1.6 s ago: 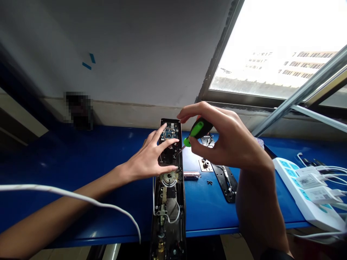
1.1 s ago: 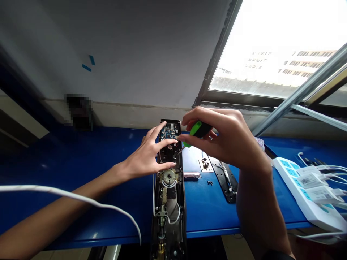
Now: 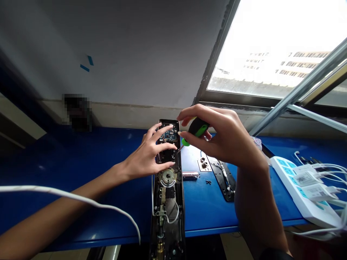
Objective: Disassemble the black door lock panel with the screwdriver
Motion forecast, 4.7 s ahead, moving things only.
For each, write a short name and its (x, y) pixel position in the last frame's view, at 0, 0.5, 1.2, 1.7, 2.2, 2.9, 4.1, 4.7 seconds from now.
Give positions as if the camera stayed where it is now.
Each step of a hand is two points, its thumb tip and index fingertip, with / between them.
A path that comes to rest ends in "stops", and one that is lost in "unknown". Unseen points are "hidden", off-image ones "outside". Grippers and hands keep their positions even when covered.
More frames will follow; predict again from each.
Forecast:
green and black screwdriver: (193, 133) (199, 128) (226, 147) (228, 146) (220, 141) (175, 131) (171, 138) (171, 139)
left hand: (172, 163)/(176, 150) (174, 159)/(175, 154) (196, 159)/(196, 165) (196, 162)/(199, 165) (182, 149)/(186, 148) (159, 165)/(165, 154) (161, 166)/(163, 148) (161, 167)/(162, 146)
right hand: (187, 135)/(178, 124) (198, 132)/(188, 115) (223, 146)/(212, 135) (226, 146)/(214, 135) (215, 146)/(204, 131) (171, 136)/(165, 115) (159, 133)/(166, 127) (163, 135)/(159, 127)

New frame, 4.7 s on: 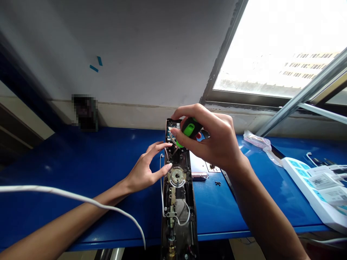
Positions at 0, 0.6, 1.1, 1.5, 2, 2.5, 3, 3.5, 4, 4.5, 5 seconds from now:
green and black screwdriver: (186, 134) (185, 132) (188, 133) (187, 134) (185, 132) (187, 134) (186, 134) (186, 134) (186, 134) (187, 132) (198, 127)
right hand: (177, 130)/(173, 122) (171, 134)/(177, 125) (182, 136)/(171, 110) (184, 135)/(170, 114) (180, 136)/(170, 119) (185, 136)/(169, 120) (182, 135)/(171, 121) (185, 135)/(171, 123) (184, 136)/(174, 124) (181, 136)/(176, 124) (195, 128)/(192, 117)

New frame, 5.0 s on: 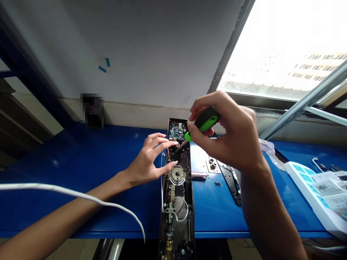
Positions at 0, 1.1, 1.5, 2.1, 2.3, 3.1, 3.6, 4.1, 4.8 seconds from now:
green and black screwdriver: (198, 127) (243, 136) (242, 137) (230, 122) (215, 118) (204, 123) (208, 124) (206, 124) (211, 124)
left hand: (175, 161)/(177, 145) (202, 159)/(204, 164) (201, 160)/(204, 164) (187, 145)/(193, 141) (179, 149)/(186, 142) (182, 157)/(186, 135) (184, 160)/(187, 132) (182, 160)/(188, 134) (183, 162)/(189, 137)
right hand: (195, 128)/(192, 117) (240, 138)/(231, 127) (237, 138)/(231, 127) (223, 126)/(219, 110) (211, 120)/(208, 104) (193, 117)/(200, 114) (202, 127)/(197, 117) (199, 127)/(197, 117) (202, 130)/(197, 114)

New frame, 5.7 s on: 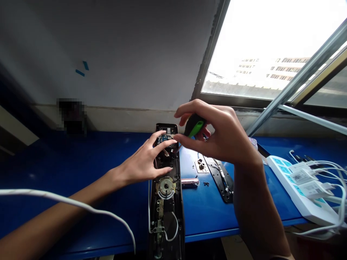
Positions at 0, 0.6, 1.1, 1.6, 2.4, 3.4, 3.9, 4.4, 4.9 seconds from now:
green and black screwdriver: (191, 131) (203, 121) (230, 135) (232, 137) (197, 124) (165, 121) (164, 123) (163, 127) (168, 125)
left hand: (171, 169)/(177, 143) (175, 162)/(177, 147) (192, 158)/(192, 163) (192, 162)/(196, 166) (163, 148)/(168, 146) (156, 149)/(159, 150) (157, 151)/(158, 149) stops
right hand: (184, 135)/(175, 119) (196, 125)/(194, 109) (225, 135)/(217, 125) (230, 138)/(223, 130) (191, 129)/(191, 104) (160, 121)/(156, 101) (154, 122)/(153, 109) (161, 130)/(150, 119) (165, 127)/(153, 108)

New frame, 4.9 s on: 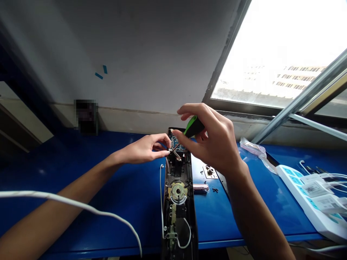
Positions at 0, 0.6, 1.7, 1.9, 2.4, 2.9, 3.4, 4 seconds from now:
green and black screwdriver: (189, 131) (189, 130) (204, 125) (235, 117) (240, 146) (245, 151) (242, 152) (221, 129)
left hand: (171, 154)/(171, 149) (171, 154)/(173, 148) (171, 153)/(177, 145) (185, 156)/(181, 158) (204, 165)/(204, 169) (202, 166)/(205, 170) (200, 163)/(204, 168) (177, 155)/(181, 155)
right hand: (185, 132)/(177, 114) (185, 133)/(177, 109) (197, 127)/(198, 109) (221, 118)/(233, 103) (234, 147)/(227, 136) (240, 154)/(234, 144) (236, 155)/(230, 145) (215, 129)/(215, 110)

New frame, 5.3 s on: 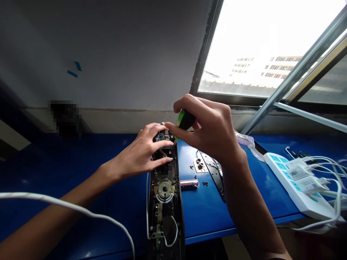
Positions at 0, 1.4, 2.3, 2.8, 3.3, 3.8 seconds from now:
green and black screwdriver: (183, 124) (188, 126) stops
left hand: (170, 160)/(174, 144) (169, 168)/(171, 144) stops
right hand: (174, 121)/(174, 119) (182, 129)/(174, 112) (185, 128)/(173, 111) (185, 128)/(176, 115) stops

